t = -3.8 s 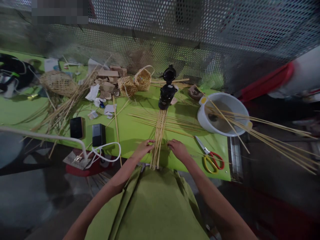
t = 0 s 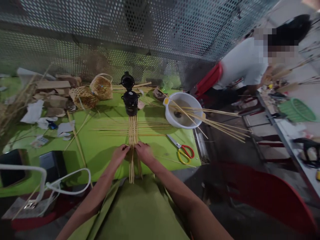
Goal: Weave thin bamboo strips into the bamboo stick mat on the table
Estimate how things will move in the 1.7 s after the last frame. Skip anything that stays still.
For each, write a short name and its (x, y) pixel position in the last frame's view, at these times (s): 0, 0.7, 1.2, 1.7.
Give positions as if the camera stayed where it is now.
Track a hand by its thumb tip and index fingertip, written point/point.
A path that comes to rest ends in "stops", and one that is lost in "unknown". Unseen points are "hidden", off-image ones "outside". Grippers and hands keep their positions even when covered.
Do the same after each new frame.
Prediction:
thin bamboo weaving strip: (159, 155) (140, 152) (153, 156) (162, 164)
right hand: (135, 149)/(134, 148) (186, 147)/(186, 143) (135, 148)/(131, 147) (134, 148)/(132, 148)

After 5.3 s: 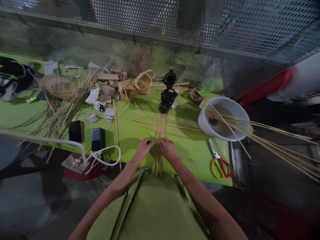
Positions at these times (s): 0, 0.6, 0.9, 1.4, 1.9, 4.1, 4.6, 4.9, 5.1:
thin bamboo weaving strip: (179, 153) hidden hidden hidden hidden (190, 158) stops
left hand: (152, 143)/(153, 144) (152, 149)/(155, 147) (153, 148)/(154, 146) (152, 150)/(155, 145) (153, 153)/(156, 149) (153, 157)/(152, 154) (151, 169)/(152, 170) stops

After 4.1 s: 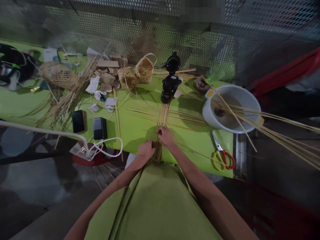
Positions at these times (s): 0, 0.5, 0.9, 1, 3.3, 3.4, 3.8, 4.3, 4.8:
thin bamboo weaving strip: (190, 149) (190, 149) (189, 149) (190, 149) (187, 144) (187, 144) (187, 142) (183, 137) (178, 138)
left hand: (153, 147)/(152, 144) (151, 158)/(152, 159) stops
right hand: (161, 134)/(158, 133) (161, 135)/(158, 133) (161, 135)/(158, 134) (161, 135)/(158, 134) (161, 135)/(157, 134) (161, 134)/(159, 133) (182, 142)/(180, 138) (169, 134)/(168, 136) (167, 134)/(162, 126)

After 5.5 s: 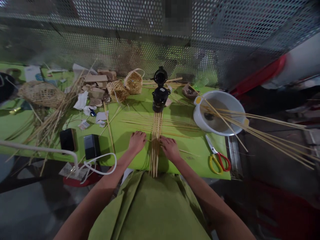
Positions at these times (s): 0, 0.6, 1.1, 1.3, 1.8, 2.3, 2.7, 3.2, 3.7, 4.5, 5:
thin bamboo weaving strip: (173, 148) (170, 140) (168, 139) (167, 138) (167, 137) (167, 136) (167, 136) (166, 134) (165, 134) (165, 133) (168, 132)
left hand: (145, 140)/(146, 139) (150, 139)/(150, 140) (149, 139)/(154, 138) (149, 139)/(152, 138) (151, 137)/(154, 135) (151, 134)/(155, 132) stops
right hand: (162, 145)/(158, 139) (162, 140)/(161, 141) (163, 140)/(157, 135) (163, 140)/(157, 136) (163, 138)/(160, 137) (163, 135)/(161, 137) (166, 136)/(165, 137) (166, 136)/(165, 138) (162, 135)/(161, 137) (163, 136)/(162, 136) (164, 136)/(161, 133)

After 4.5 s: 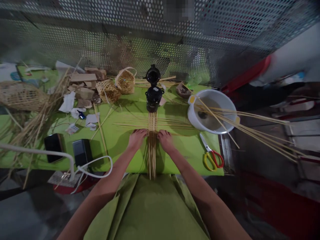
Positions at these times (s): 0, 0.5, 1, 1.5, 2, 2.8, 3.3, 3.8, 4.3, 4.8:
left hand: (145, 135)/(148, 134) (146, 136)/(150, 135) (145, 135)/(150, 134) (147, 135)/(150, 133) (148, 135)/(150, 134) (147, 136)/(152, 134) (139, 129)/(145, 123) (138, 128)/(142, 121) (138, 132)/(142, 124) (137, 135)/(142, 127)

